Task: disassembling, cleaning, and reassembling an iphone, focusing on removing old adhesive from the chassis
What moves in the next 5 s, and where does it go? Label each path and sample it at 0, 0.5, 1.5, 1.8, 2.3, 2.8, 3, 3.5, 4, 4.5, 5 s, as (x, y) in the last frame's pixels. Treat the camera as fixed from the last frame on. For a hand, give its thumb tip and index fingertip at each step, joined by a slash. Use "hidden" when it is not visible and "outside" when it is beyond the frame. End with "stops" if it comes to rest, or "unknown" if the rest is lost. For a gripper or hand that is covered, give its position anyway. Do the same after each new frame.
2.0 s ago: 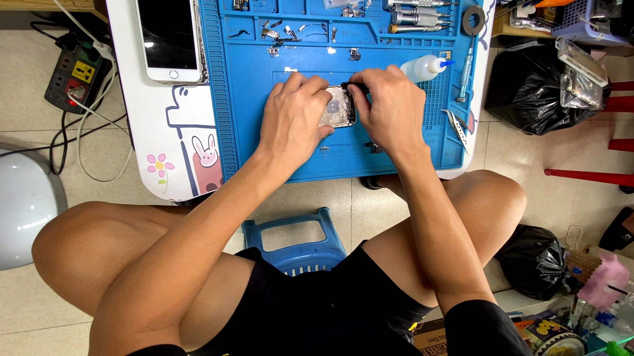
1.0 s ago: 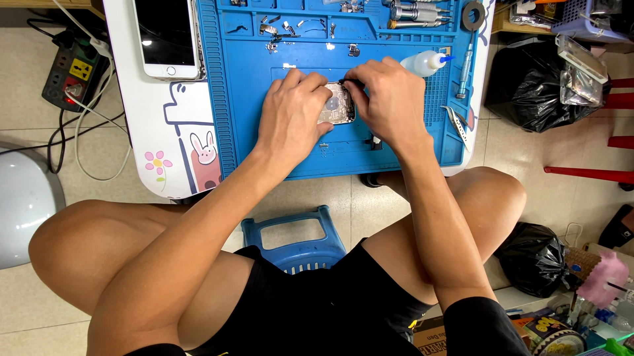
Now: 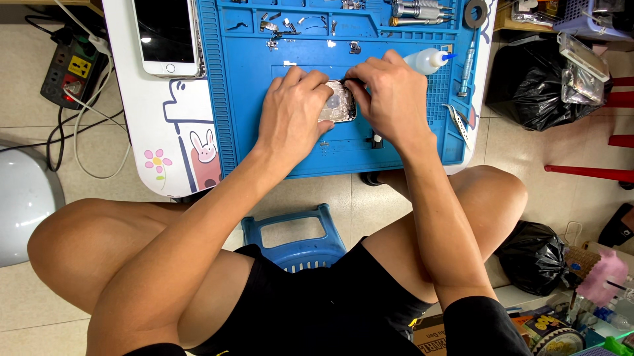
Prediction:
gold metal iPhone chassis: (333, 103) (333, 103) (334, 103) (336, 101) (339, 101) (339, 101) (343, 103) (333, 101) (329, 104) (324, 101) (311, 102)
small black scraper tool: (355, 82) (357, 83) (378, 78) (369, 84) (372, 104) (397, 86) (390, 90) (367, 90) (361, 97) stops
left hand: (330, 128)/(326, 97) (330, 129)/(326, 97) (331, 129)/(328, 97) (340, 112)/(337, 93) (351, 101)/(358, 100) (343, 92)/(346, 94) (338, 91)/(336, 98) (331, 113)/(318, 113) (321, 125)/(325, 87) (316, 126)/(306, 83) (286, 126)/(268, 85)
right hand: (349, 79)/(351, 79) (351, 80)/(351, 80) (365, 70)/(366, 78) (370, 85)/(362, 93) (361, 104)/(357, 104) (387, 83)/(377, 74) (382, 84)/(375, 77) (362, 84)/(359, 79) (354, 90)/(356, 93) stops

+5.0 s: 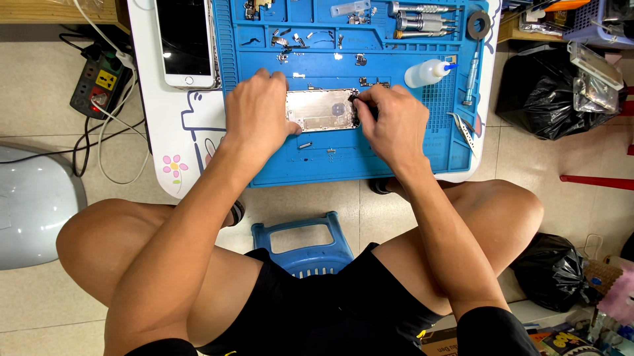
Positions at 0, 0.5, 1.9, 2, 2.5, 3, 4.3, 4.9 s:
gold metal iPhone chassis: (319, 110) (321, 110) (321, 96) (320, 97) (316, 94) stops
small black scraper tool: (368, 105) (374, 109) (358, 113) (356, 114) (354, 115) (354, 116) (362, 115) (360, 117)
left hand: (295, 133)/(279, 94) (293, 132)/(283, 93) (310, 79)/(321, 48) (310, 78)/(320, 47) (305, 75)/(310, 43) stops
right hand: (360, 100)/(362, 102) (364, 104)/(368, 104) (348, 111)/(346, 110) (346, 111)/(344, 109) stops

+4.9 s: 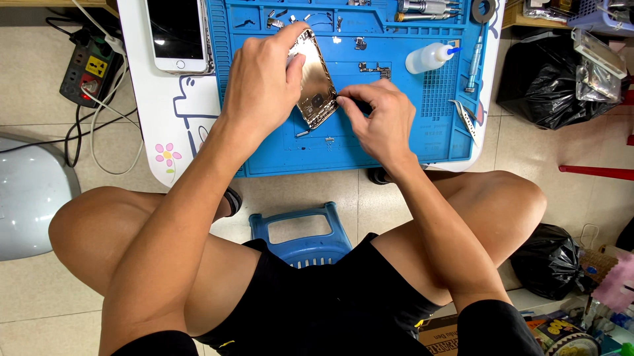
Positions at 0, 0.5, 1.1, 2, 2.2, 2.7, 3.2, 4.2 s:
small black scraper tool: (359, 104) (360, 101) (385, 93) (358, 101) (358, 102) (359, 101) (354, 101) (385, 73)
right hand: (341, 96)/(340, 95) (340, 96)/(341, 96) (380, 86)/(379, 85) (340, 96)/(337, 96) (339, 96)/(338, 96) (341, 96)/(339, 96) (338, 96)/(337, 96) (383, 73)/(385, 56)

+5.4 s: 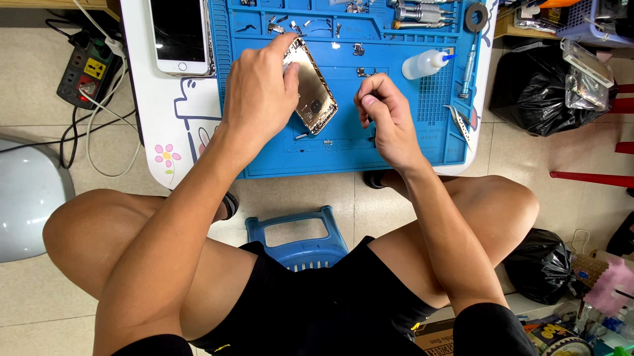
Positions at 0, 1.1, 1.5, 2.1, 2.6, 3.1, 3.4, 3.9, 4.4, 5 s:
small black scraper tool: (376, 101) (377, 104) (379, 105) (376, 108) (359, 111) (353, 113) (352, 114) (351, 113) (351, 112) (350, 108)
right hand: (366, 97)/(361, 100) (349, 106)/(349, 101) (351, 97)/(356, 101) (347, 96)/(363, 116) (345, 102)/(344, 101) (335, 103)/(335, 102) (335, 103)/(335, 103) (334, 103)/(334, 103) (333, 100)/(333, 101) (333, 98)/(332, 98)

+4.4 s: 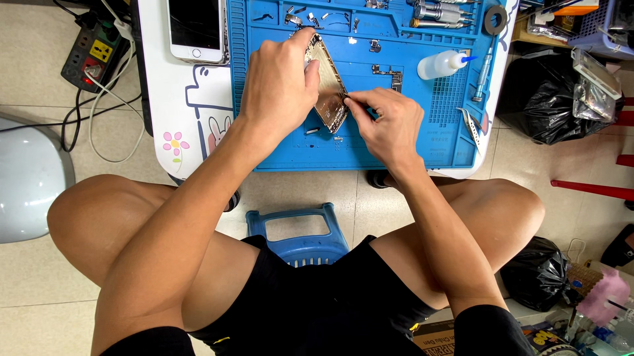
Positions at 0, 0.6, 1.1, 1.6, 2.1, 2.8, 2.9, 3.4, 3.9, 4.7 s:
gold metal iPhone chassis: (326, 84) (327, 83) (328, 83) (328, 83) (327, 83) (325, 83) (326, 83) (325, 83) (327, 83) (359, 86)
left hand: (318, 61)/(312, 31) (318, 62)/(315, 33) (319, 62)/(316, 29) (319, 62)/(315, 30) (318, 62)/(315, 31) (317, 62)/(312, 41) (317, 62)/(312, 41) (317, 61)/(312, 29) (317, 62)/(316, 28) (332, 67)/(332, 44)
right hand: (348, 96)/(348, 97) (349, 93)/(347, 94) (351, 97)/(349, 97) (350, 93)/(348, 92) (348, 94)/(348, 94) (349, 94)/(347, 95) (350, 93)/(347, 93) (349, 95)/(349, 95) (350, 90)/(349, 89) (424, 85)/(414, 85)

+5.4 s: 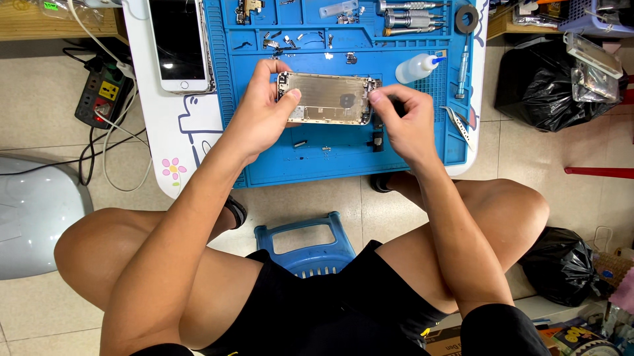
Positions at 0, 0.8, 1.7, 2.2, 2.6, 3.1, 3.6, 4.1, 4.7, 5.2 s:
clear squeeze bottle with blue nozzle: (417, 68) (416, 68) (390, 124) (390, 132) (389, 132) (387, 130) (387, 125) (387, 122) (384, 130) (375, 131)
left hand: (295, 90)/(290, 74) (292, 102)/(290, 83) (297, 134)/(294, 84) (298, 133)/(297, 86) (296, 132)/(300, 90) stops
right hand: (374, 92)/(367, 98) (402, 82)/(435, 65) (390, 140)/(397, 122) (390, 144)/(395, 127) (389, 144)/(394, 129) (388, 141)/(393, 129) (388, 137)/(391, 124) (386, 135)/(391, 122) (385, 141)/(388, 128) (376, 142)/(379, 129)

